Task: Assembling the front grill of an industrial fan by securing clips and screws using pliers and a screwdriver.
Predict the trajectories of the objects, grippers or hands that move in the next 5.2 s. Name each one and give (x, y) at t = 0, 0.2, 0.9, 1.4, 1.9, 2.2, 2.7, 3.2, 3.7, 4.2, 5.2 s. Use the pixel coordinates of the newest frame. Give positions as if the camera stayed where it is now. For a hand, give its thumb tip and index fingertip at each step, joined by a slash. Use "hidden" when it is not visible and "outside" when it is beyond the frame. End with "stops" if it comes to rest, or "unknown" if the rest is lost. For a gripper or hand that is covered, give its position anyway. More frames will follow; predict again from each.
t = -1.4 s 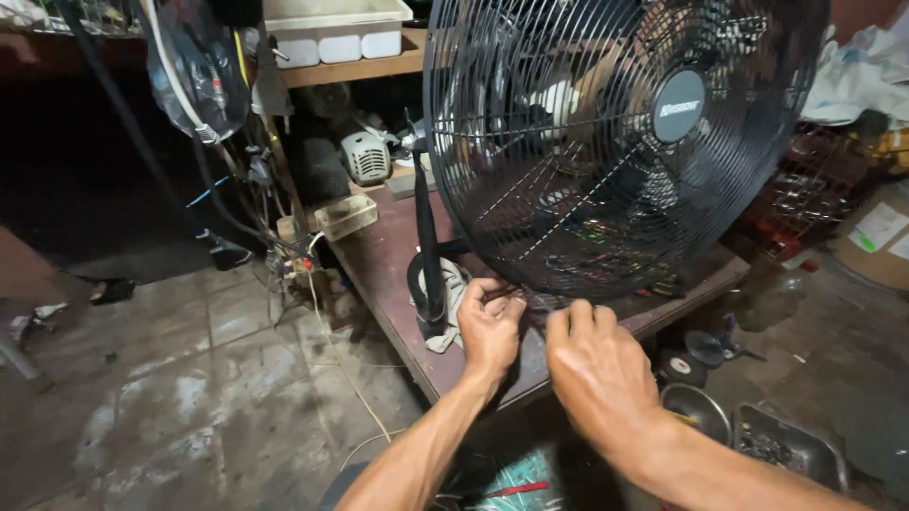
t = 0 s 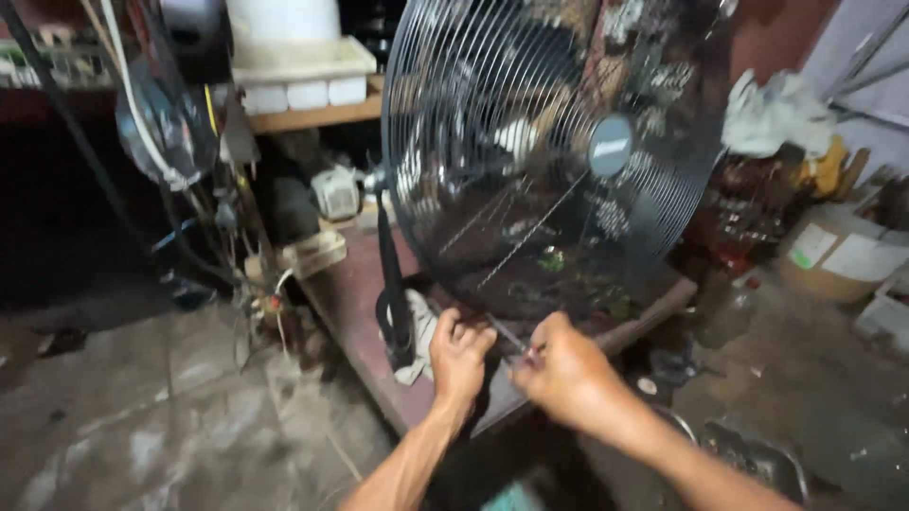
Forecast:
red-handled screwdriver: (520, 345) (513, 334) (514, 336) (508, 334) (544, 362) (533, 379) (533, 373) (527, 366) (531, 373) (534, 373) hidden
left hand: (488, 333)/(471, 311) (488, 333)/(474, 314) (487, 334)/(474, 314) (483, 329)/(475, 310) (483, 332)/(477, 314) (480, 333)/(474, 315) (476, 325)/(480, 322) (492, 321)/(503, 335) (506, 332)/(515, 341) (502, 334)/(516, 331) (437, 270)/(408, 263)
right hand: (524, 361)/(544, 345) (531, 368)/(536, 355) (526, 349)/(538, 360) (518, 343)/(523, 367) (517, 334)/(516, 351) (497, 341)/(512, 358) (505, 328)/(496, 347) (519, 411)/(530, 360) (520, 400)/(552, 364) (533, 393)/(568, 395) unknown

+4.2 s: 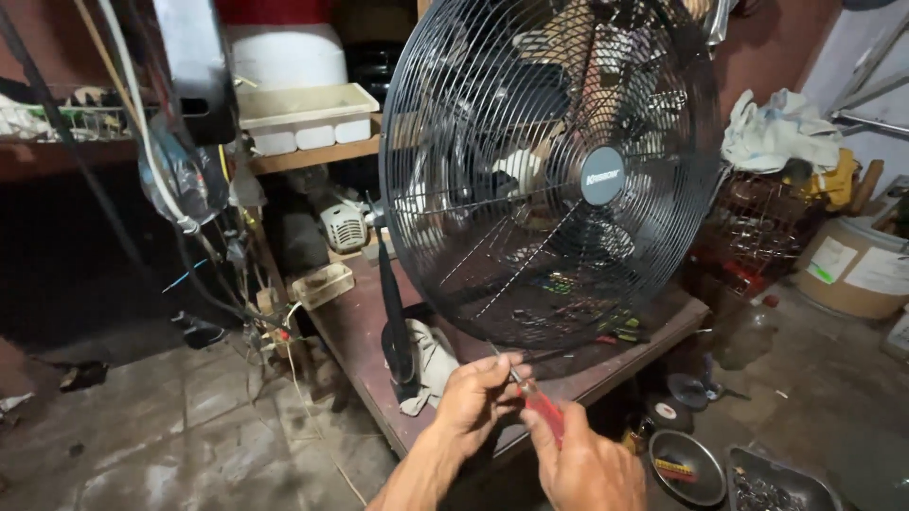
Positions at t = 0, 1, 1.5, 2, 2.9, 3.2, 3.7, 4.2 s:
off-white cloth rag: (429, 365) (429, 365) (429, 365) (429, 365) (655, 354) (615, 366) (687, 388) (637, 41)
black industrial fan: (548, 170) (548, 170) (562, 155) (558, 166) (572, 154) stops
left hand: (503, 361)/(517, 357) (434, 300)/(404, 295) (397, 282)/(407, 278) (401, 278)/(417, 295) (481, 343)/(458, 312) (598, 380)/(598, 352) (484, 337)/(500, 343) (451, 335)/(468, 345)

